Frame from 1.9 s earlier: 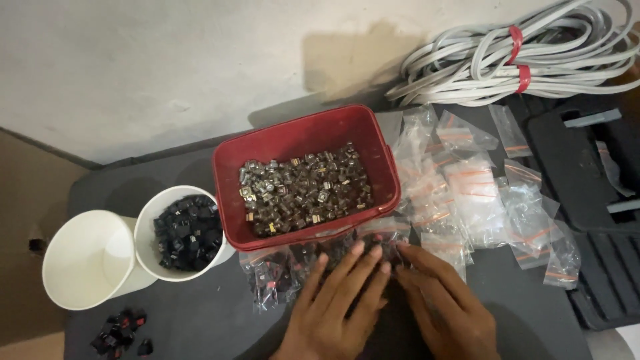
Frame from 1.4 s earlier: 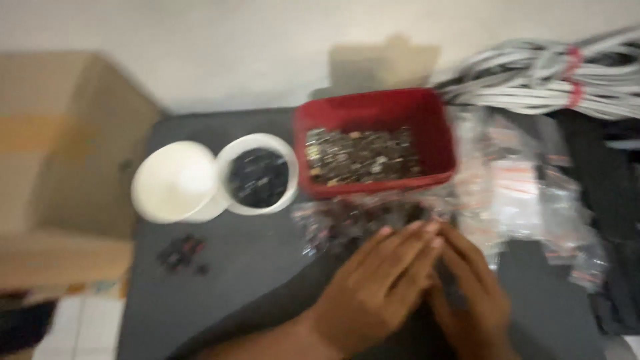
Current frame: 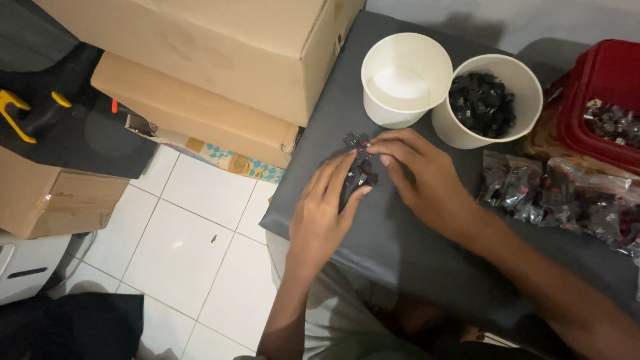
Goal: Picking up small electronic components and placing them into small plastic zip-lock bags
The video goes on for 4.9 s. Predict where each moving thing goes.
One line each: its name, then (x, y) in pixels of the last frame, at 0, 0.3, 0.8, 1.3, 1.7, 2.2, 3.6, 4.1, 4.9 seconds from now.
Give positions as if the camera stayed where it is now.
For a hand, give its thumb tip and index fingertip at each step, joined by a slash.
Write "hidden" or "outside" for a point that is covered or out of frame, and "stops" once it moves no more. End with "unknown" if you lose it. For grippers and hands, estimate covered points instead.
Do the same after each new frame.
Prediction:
left hand: (372, 190)/(356, 154) (372, 190)/(355, 146) (363, 184)/(364, 164) (372, 192)/(371, 178) (368, 187)/(365, 172) (364, 186)/(371, 170) (376, 186)/(376, 180) (438, 226)/(436, 222) (569, 292)/(572, 279)
right hand: (384, 156)/(366, 144) (372, 170)/(362, 151) (372, 167)/(370, 165) (379, 169)/(377, 161) (381, 176)/(379, 168) (378, 176)/(379, 168) (384, 185)/(386, 184) (437, 213)/(440, 212) (582, 306)/(574, 290)

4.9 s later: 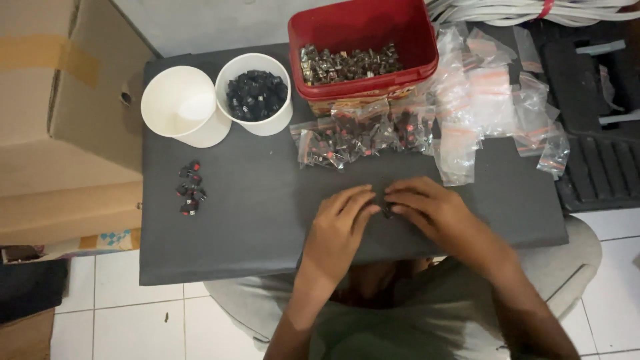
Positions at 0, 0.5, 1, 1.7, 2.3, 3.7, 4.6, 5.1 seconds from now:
left hand: (375, 205)/(374, 194) (377, 219)/(381, 196) (322, 207)/(318, 182) (169, 226)/(153, 217) (186, 217)/(179, 209) (373, 207)/(370, 186) (364, 209)/(365, 193) (321, 198)/(320, 188)
right hand: (395, 210)/(388, 200) (390, 223)/(382, 195) (335, 211)/(320, 183) (159, 213)/(154, 214) (180, 205)/(190, 208) (404, 193)/(392, 184) (374, 217)/(364, 188) (328, 211)/(322, 186)

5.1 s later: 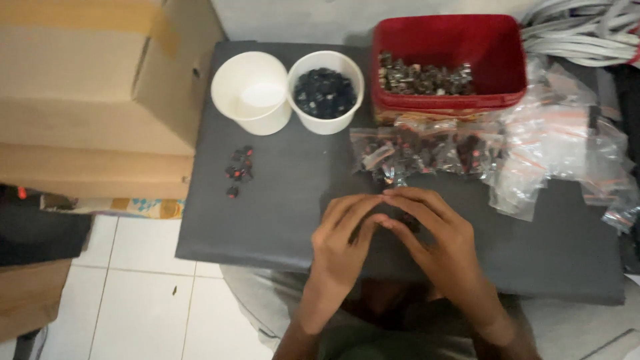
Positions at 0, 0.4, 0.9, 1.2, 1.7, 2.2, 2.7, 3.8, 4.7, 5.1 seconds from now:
bunch of small black and red switches: (239, 169) (239, 169) (239, 169) (239, 169) (239, 169) (239, 169) (239, 169) (231, 174) (298, 199) (319, 203)
left hand: (379, 210)/(381, 200) (265, 210)/(253, 192) (226, 202)/(211, 189) (232, 200)/(228, 189) (330, 220)/(331, 209) (425, 240)/(424, 228) (388, 224)/(387, 211) (226, 192)/(207, 167) (291, 210)/(286, 194) (314, 210)/(313, 197)
right hand: (384, 224)/(384, 198) (275, 211)/(262, 191) (233, 196)/(224, 182) (241, 199)/(238, 187) (348, 222)/(338, 205) (436, 243)/(426, 225) (401, 231)/(392, 207) (241, 187)/(218, 164) (297, 206)/(290, 188) (324, 206)/(320, 197)

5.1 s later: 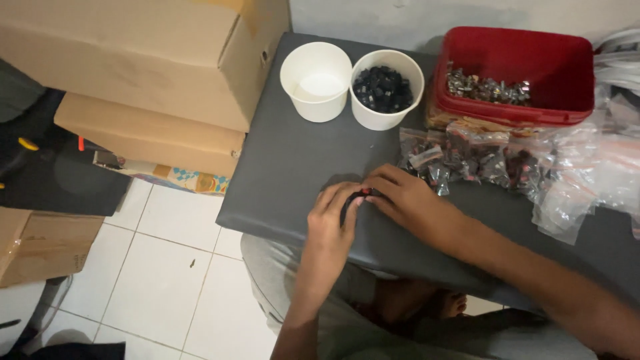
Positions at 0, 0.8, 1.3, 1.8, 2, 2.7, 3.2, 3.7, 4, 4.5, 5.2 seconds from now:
bunch of small black and red switches: (364, 193) (466, 233) (465, 231) (467, 231) (467, 231) (467, 231) (494, 238) hidden hidden hidden (480, 240)
small clear zip-lock bag: (561, 213) (561, 213) (561, 213) (561, 213) (561, 213) (561, 213) (561, 213) (561, 213) (565, 204) (584, 220) (537, 207)
zip-lock bag filled with switches: (431, 168) (431, 168) (431, 168) (430, 163) (436, 155) (425, 147) (410, 146) stops
left hand: (362, 197)/(363, 184) (467, 237)/(469, 225) (459, 212)/(460, 206) (430, 189)/(445, 152) (424, 178)/(452, 139) (454, 179)/(460, 148) (486, 233)/(489, 217) (553, 220)/(576, 203) (557, 220)/(573, 202) (599, 208)/(616, 211) (526, 234)/(536, 168)
right hand: (368, 198)/(365, 189) (475, 245)/(475, 228) (460, 246)/(465, 224) (442, 201)/(444, 185) (448, 206)/(437, 181) (480, 194)/(477, 178) (491, 238)/(491, 226) (579, 221)/(586, 210) (578, 222)/(587, 211) (601, 230)/(608, 217) (551, 212)/(565, 233)

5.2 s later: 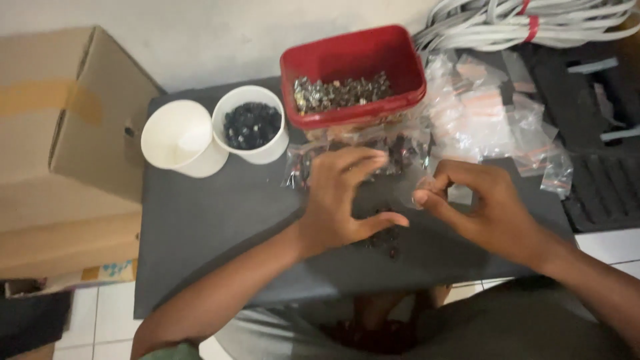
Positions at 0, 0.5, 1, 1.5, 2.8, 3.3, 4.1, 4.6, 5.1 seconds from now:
small clear zip-lock bag: (418, 188) (397, 196) (391, 196) (385, 196) (398, 201) (386, 192) (373, 193) (376, 191) (380, 193)
small black and red switch: hidden hidden hidden hidden hidden hidden hidden (402, 207) (378, 196)
left hand: (407, 223)/(383, 161) (408, 218)/(401, 176) (401, 214)/(396, 178) (397, 211)/(392, 182) (407, 222)/(404, 183) (398, 209)/(395, 174) (385, 214)/(378, 175) (381, 209)/(374, 172) (387, 212)/(380, 174)
right hand: (418, 194)/(439, 208) (391, 193)/(408, 207) (392, 211)/(399, 210) (393, 221)/(399, 222) (404, 210)/(403, 207) (410, 201)/(398, 201) (386, 249)/(387, 228) (404, 212)/(399, 198) (408, 196)/(400, 183)

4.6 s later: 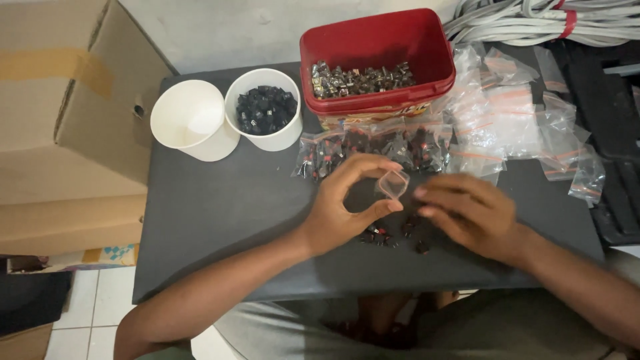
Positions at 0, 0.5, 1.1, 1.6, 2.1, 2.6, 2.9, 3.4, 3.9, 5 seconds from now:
small black and red switch: (421, 203) (397, 190) hidden hidden hidden hidden hidden hidden hidden hidden
small black and red switch: hidden hidden hidden hidden hidden (399, 177) (400, 178) (403, 186) (381, 186) hidden
right hand: (422, 210)/(419, 193) (429, 192)/(421, 177) (403, 233)/(388, 228) (411, 233)/(388, 219) (408, 230)/(385, 216) (413, 198)/(397, 171) (422, 207)/(397, 174) (414, 206)/(400, 176) (392, 245)/(372, 214) (416, 194)/(413, 175)

